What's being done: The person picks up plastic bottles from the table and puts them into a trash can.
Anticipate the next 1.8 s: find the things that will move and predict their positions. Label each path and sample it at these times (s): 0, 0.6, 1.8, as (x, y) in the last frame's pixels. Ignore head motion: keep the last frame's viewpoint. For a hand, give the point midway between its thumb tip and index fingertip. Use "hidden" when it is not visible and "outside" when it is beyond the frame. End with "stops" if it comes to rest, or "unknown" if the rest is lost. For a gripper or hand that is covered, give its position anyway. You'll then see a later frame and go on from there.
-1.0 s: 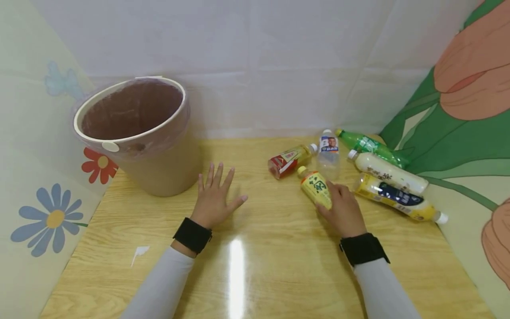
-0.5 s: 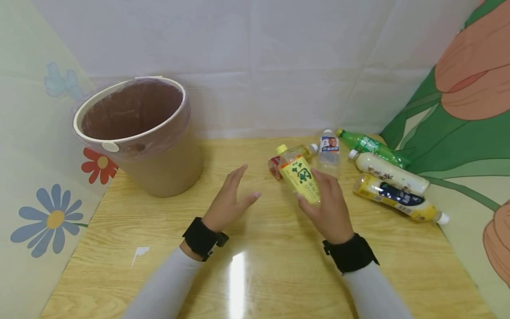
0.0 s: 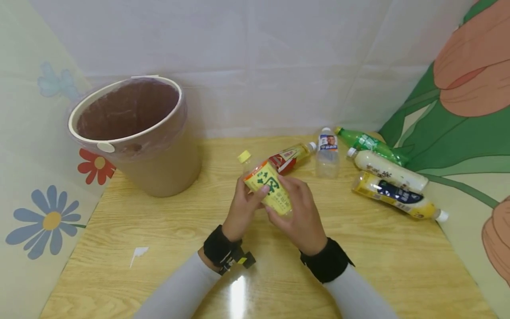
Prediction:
yellow-label tea bottle with yellow cap: (268, 185) (243, 168) (83, 97)
yellow and navy bottle with white cap: (398, 196) (398, 196) (386, 191)
left hand: (272, 178) (246, 160) (86, 92)
right hand: (284, 193) (302, 187) (390, 189)

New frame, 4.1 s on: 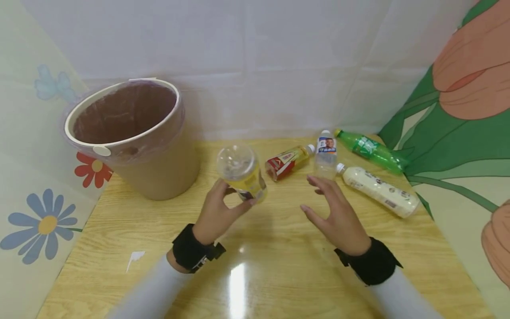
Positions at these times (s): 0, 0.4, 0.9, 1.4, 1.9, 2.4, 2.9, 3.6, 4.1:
yellow and navy bottle with white cap: (242, 174) (100, 100) (50, 79) (136, 127) hidden hidden hidden hidden hidden
cream bottle with white cap: (379, 190) (379, 190) (373, 186) (372, 180) (318, 177) (271, 194) (272, 195) (169, 117) (60, 73)
left hand: (261, 187) (156, 127) (89, 101) (94, 100) (228, 168) (283, 193) (284, 193) (190, 120) (79, 72)
right hand: (317, 193) (366, 187) (389, 191) (394, 187) (337, 188) (292, 205) (289, 207) (296, 184) (296, 168)

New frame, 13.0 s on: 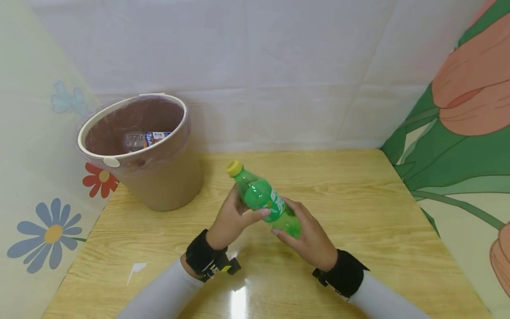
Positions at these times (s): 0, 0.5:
green soda bottle with yellow cap: (265, 199) (199, 149)
left hand: (276, 194) (210, 145)
right hand: (286, 214) (311, 204)

